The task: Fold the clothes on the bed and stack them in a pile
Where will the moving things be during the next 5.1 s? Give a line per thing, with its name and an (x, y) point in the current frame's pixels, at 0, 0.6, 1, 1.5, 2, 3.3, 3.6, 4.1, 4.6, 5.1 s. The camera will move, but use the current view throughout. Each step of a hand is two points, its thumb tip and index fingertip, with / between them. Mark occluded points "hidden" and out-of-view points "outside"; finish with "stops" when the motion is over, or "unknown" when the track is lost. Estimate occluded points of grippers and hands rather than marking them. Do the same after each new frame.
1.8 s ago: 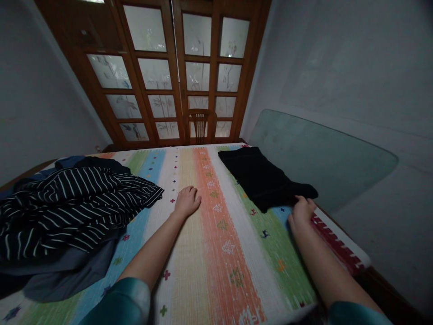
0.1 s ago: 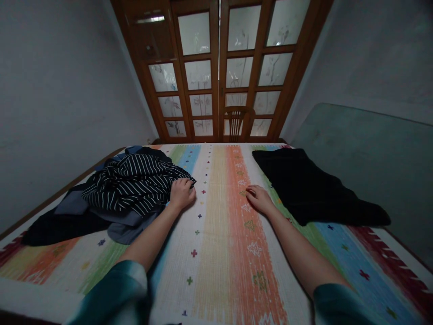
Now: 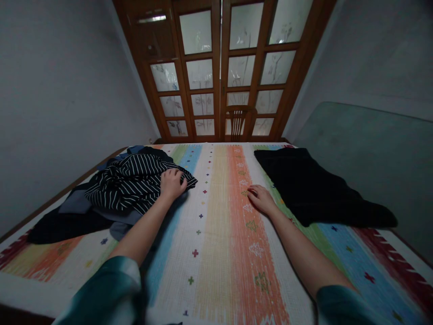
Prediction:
black shirt with white stripes: (137, 182) (141, 183) (174, 185) (185, 186) (199, 188) (201, 189) (198, 190) (197, 190) (203, 194) (214, 193)
left hand: (185, 179)/(183, 175) (153, 178)/(151, 174) (214, 195)/(213, 183) (219, 200)/(218, 186) (217, 187)/(223, 189) (186, 179)/(192, 178) unknown
right hand: (249, 193)/(246, 190) (249, 193)/(246, 191) (249, 193)/(246, 191) (246, 196)/(243, 190) (241, 199)/(239, 194) (255, 185)/(252, 189) (247, 193)/(244, 188) (242, 199)/(234, 193) (236, 205)/(233, 194) (258, 188)/(255, 188)

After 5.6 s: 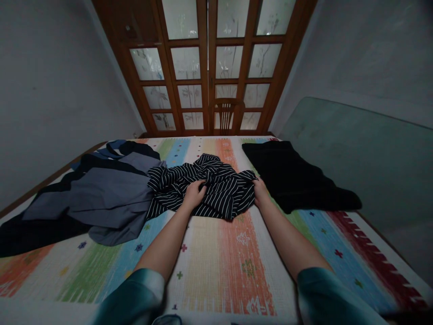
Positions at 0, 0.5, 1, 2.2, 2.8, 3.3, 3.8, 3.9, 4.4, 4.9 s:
black shirt with white stripes: (205, 188) (208, 190) (209, 190) (212, 194) (214, 192) (210, 181) (211, 177) (211, 176) (209, 167) (210, 173)
left hand: (206, 187)/(207, 184) (191, 175)/(191, 176) (198, 182)/(194, 178) (200, 177)/(197, 175) (200, 178)/(196, 171) (196, 174)/(190, 169) (195, 166)/(188, 162) (193, 164)/(189, 161) (201, 193)/(198, 185) (184, 165)/(185, 169)
right hand: (249, 180)/(247, 175) (258, 177)/(255, 177) (266, 176)/(259, 175) (232, 199)/(234, 186) (231, 181)/(235, 179) (225, 167)/(231, 165) (225, 170)/(227, 168) (222, 182)/(225, 177) (225, 173)/(225, 173) (237, 152)/(233, 156)

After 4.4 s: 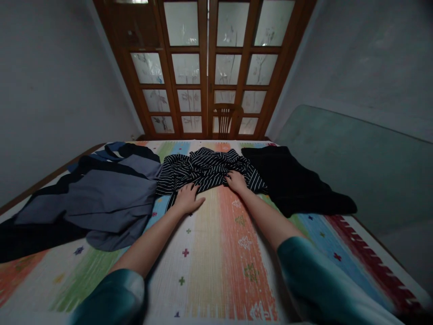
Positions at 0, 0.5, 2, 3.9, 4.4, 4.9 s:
black shirt with white stripes: (210, 171) (212, 176) (216, 171) (213, 170) (219, 162) (221, 164)
left hand: (202, 196)/(199, 189) (186, 168)/(187, 172) (209, 189)/(203, 193) (176, 165)/(175, 165) (157, 157)/(154, 156) unknown
right hand: (226, 176)/(225, 176) (238, 156)/(235, 160) (229, 182)/(225, 184) (254, 159)/(255, 165) (280, 142)/(279, 141) (282, 152)/(284, 148)

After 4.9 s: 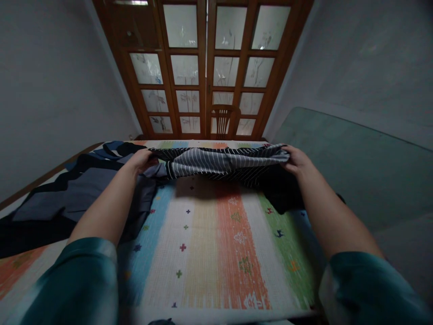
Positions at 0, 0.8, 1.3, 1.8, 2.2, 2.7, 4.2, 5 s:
black shirt with white stripes: (218, 162) (218, 181) (222, 183) (217, 174) (210, 165) (212, 161) (218, 171) (215, 170)
right hand: (276, 151)/(277, 147) (251, 176)/(256, 178) (259, 192)/(257, 192) (232, 191)/(238, 184) (227, 175)/(233, 172) (234, 167)/(235, 166) (262, 177)/(262, 171) (238, 184)/(234, 183)

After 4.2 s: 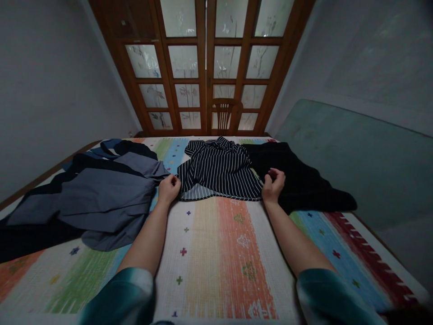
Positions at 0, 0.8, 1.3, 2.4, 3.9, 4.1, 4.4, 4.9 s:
black shirt with white stripes: (219, 170) (216, 168) (218, 176) (216, 190) (217, 175) (219, 176) (219, 177) (223, 179)
left hand: (178, 181)/(179, 183) (178, 180)/(180, 178) (184, 183)/(182, 187) (187, 179)/(185, 173) (198, 187)/(195, 189) (213, 200)/(208, 191) (221, 208)/(209, 183) (204, 188)/(206, 183)
right hand: (267, 176)/(266, 169) (240, 183)/(237, 182) (266, 177)/(263, 183) (237, 186)/(235, 179) (239, 183)/(231, 186) (247, 178)/(235, 175) (241, 178)/(228, 178) (239, 167)/(238, 167)

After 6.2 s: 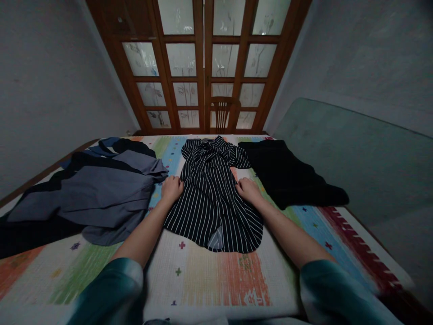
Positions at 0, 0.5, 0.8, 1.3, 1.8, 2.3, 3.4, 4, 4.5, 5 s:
black shirt with white stripes: (212, 194) (212, 194) (212, 195) (212, 205) (212, 210) (210, 217) (210, 218) (208, 216) stops
left hand: (182, 182)/(180, 184) (172, 179)/(168, 180) (191, 181)/(190, 172) (194, 199)/(186, 189) (196, 175)/(192, 166) (192, 170)/(184, 167) (189, 172)/(185, 162) (200, 176)/(192, 169) unknown
right hand: (237, 186)/(239, 187) (255, 182)/(256, 185) (232, 184)/(231, 176) (233, 198)/(238, 187) (222, 177)/(224, 171) (230, 171)/(232, 173) (241, 171)/(243, 163) (245, 171)/(245, 166) (246, 167)/(246, 170) (250, 170)/(253, 160)

